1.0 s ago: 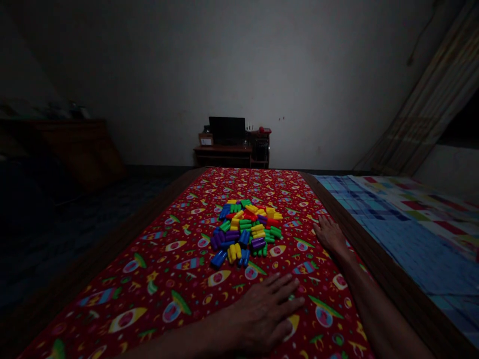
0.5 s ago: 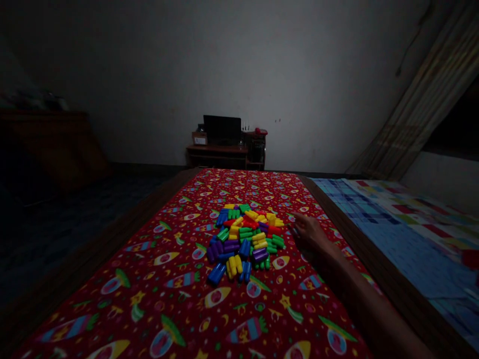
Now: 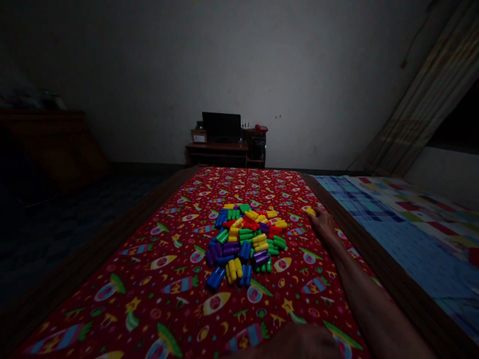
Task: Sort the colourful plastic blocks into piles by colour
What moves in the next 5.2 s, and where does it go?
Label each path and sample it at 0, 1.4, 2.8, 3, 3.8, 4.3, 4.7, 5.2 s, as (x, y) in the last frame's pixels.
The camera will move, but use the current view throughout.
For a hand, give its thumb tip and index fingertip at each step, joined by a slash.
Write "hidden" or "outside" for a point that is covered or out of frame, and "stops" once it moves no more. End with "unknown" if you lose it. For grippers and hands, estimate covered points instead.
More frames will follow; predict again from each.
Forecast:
yellow plastic block: (281, 224) (307, 208) hidden hidden hidden hidden hidden hidden
yellow plastic block: (261, 218) (261, 218) (293, 207) (299, 208) hidden hidden hidden hidden
yellow plastic block: (260, 242) (260, 242) (260, 242) (260, 242) (260, 242) (277, 213) hidden hidden
left hand: (320, 353)/outside (211, 237)/(216, 228) stops
right hand: (307, 213)/(308, 212) (299, 206)/(294, 202) (294, 209)/(294, 204) (298, 205)/(296, 198) (286, 208)/(282, 205) (281, 214)/(279, 215) (290, 215)/(287, 209) (264, 222)/(258, 215)

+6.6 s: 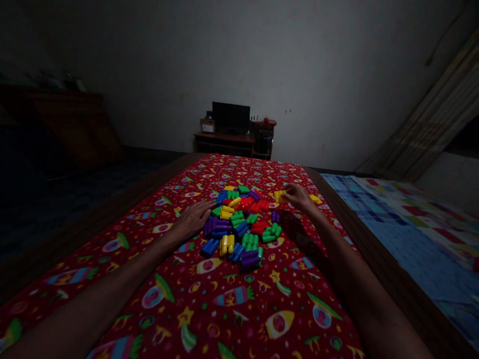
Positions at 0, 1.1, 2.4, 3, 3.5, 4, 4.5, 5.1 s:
yellow plastic block: (235, 202) (258, 181) hidden hidden hidden hidden hidden hidden
yellow plastic block: (227, 212) (227, 212) (224, 214) (269, 186) hidden hidden hidden hidden
yellow plastic block: (227, 244) (227, 244) (227, 244) (227, 244) (227, 244) (219, 252) (266, 179) hidden
right hand: (282, 196)/(281, 193) (261, 184)/(260, 184) (225, 218)/(218, 216) (273, 183)/(265, 178) (309, 182)/(306, 180) (221, 255)/(219, 250) (267, 184)/(265, 183) (302, 178)/(299, 177)

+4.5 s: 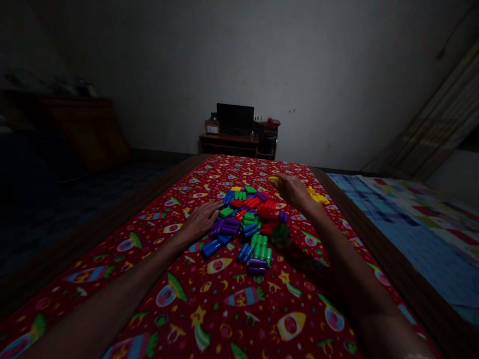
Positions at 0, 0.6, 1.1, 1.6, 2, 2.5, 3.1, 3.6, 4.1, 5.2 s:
yellow plastic block: (236, 188) (236, 188) (235, 188) (256, 178) (326, 195) hidden hidden hidden hidden hidden
right hand: (274, 185)/(272, 184) (309, 178)/(306, 178) (238, 187)/(234, 185) (257, 181)/(256, 177) (326, 197)/(327, 190) (313, 203)/(318, 192) (304, 201)/(308, 192) (291, 196)/(291, 189) (299, 194)/(300, 194) (330, 197)/(331, 194)

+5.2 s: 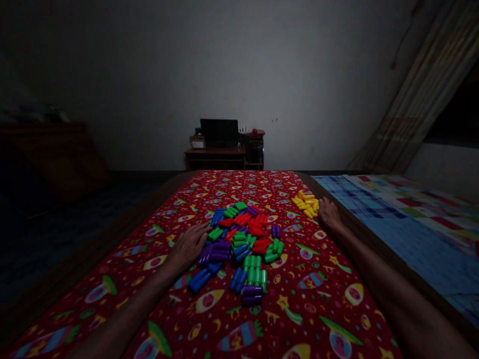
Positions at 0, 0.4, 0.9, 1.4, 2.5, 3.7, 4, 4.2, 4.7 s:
red plastic block: (260, 219) (260, 219) (260, 219) hidden (274, 207) (278, 209) (279, 210) (279, 210) hidden
red plastic block: hidden hidden hidden hidden (247, 239) (247, 239) (245, 239) (244, 238) (265, 213)
right hand: (320, 203)/(321, 199) (307, 197)/(308, 190) (296, 194)/(299, 200) (245, 211)/(243, 209) (279, 205)/(275, 208) (264, 216)/(258, 216) (235, 249)/(237, 244) (236, 242)/(234, 237) (268, 217)/(264, 216)

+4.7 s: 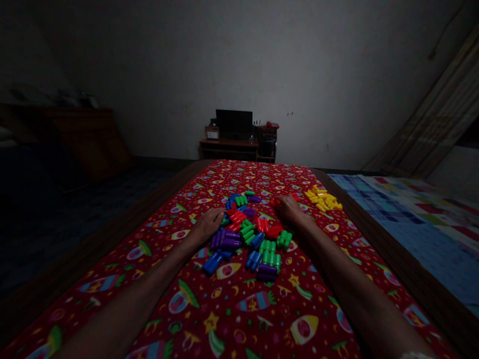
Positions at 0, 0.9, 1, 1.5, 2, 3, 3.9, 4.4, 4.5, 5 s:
left hand: (224, 213)/(229, 213) (233, 216)/(236, 217) (233, 217)/(235, 220) (233, 216)/(233, 221) (236, 220)/(236, 220) (229, 213)/(231, 203) (227, 210)/(227, 208) (226, 209)/(234, 216) (226, 209)/(234, 216) (230, 213)/(236, 219)
right hand: (280, 207)/(276, 205) (246, 209)/(239, 204) (264, 197)/(256, 192) (293, 203)/(292, 198) (242, 213)/(238, 208) (254, 222)/(257, 222) (264, 197)/(263, 201) (270, 191)/(267, 186) (282, 188)/(280, 184) (241, 221)/(232, 219)

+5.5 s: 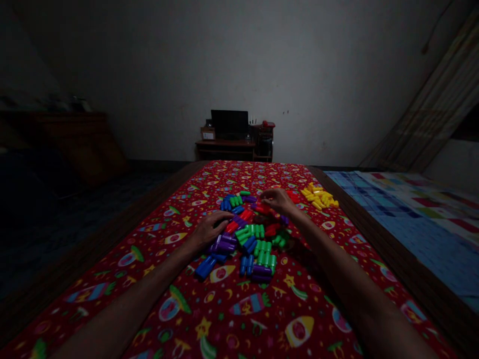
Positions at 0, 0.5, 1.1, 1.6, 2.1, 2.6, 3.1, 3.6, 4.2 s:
red plastic block: (246, 215) (246, 215) (268, 197) hidden hidden hidden hidden hidden hidden
red plastic block: (231, 227) (231, 227) (231, 227) (231, 227) (231, 227) (231, 227) (220, 218) (265, 193) hidden
left hand: (229, 222)/(234, 220) (228, 222)/(235, 224) (228, 224)/(235, 226) (222, 224)/(224, 228) (219, 224)/(225, 226) (227, 225)/(231, 228) (224, 224)/(225, 217) (236, 217)/(238, 211) (265, 273)/(275, 257)
right hand: (263, 201)/(258, 199) (265, 198)/(259, 197) (265, 201)/(264, 199) (232, 227)/(228, 228) (237, 233)/(235, 229) (242, 236)/(235, 227) (240, 231)/(240, 223) (266, 196)/(264, 191) (274, 230)/(268, 231)

